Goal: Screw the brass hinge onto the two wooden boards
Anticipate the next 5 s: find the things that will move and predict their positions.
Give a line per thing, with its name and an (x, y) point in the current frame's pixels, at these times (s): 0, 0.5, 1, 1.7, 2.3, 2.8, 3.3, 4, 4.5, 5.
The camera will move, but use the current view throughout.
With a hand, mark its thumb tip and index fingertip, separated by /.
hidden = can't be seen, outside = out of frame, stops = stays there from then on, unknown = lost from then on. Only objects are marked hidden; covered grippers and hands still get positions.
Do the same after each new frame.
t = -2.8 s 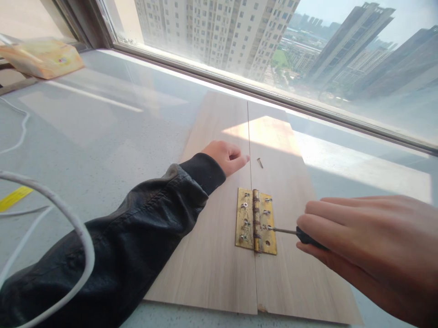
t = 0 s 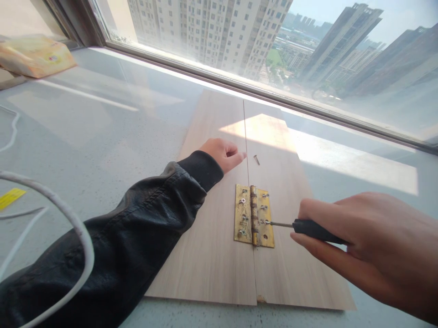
black-handled screwdriver: (308, 229) (308, 232) (308, 235) (328, 213) (311, 183) (302, 183) (300, 183) (297, 184) (297, 190) (296, 184)

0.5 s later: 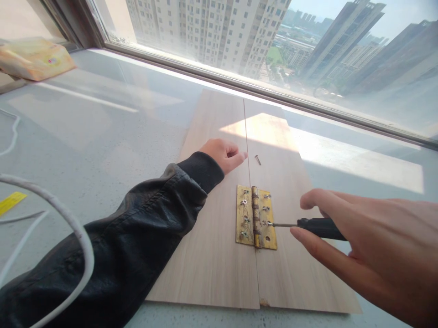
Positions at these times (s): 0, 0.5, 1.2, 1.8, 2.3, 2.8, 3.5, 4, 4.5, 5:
black-handled screwdriver: (312, 235) (312, 238) (332, 215) (313, 184) (304, 183) (302, 184) (299, 184) (299, 192) (299, 185) (295, 196)

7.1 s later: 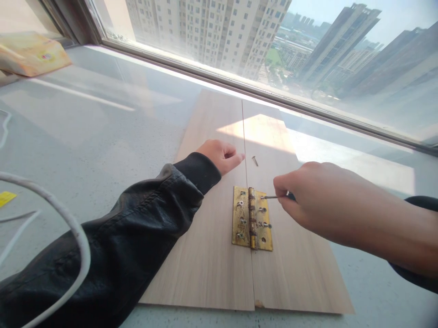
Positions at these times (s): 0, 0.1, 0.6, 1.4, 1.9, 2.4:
black-handled screwdriver: (286, 196) (284, 193) (278, 194) (279, 196) (280, 197) (297, 172)
left hand: (244, 156)/(225, 164) (244, 156)/(225, 163) (244, 156)/(224, 163) (244, 155)/(225, 163) (245, 156)/(225, 163) (258, 159)/(246, 154)
right hand: (290, 193)/(301, 207) (292, 194)/(299, 208) (286, 189)/(288, 202) (283, 196)/(287, 214) (280, 194)/(283, 204) (296, 175)/(294, 172)

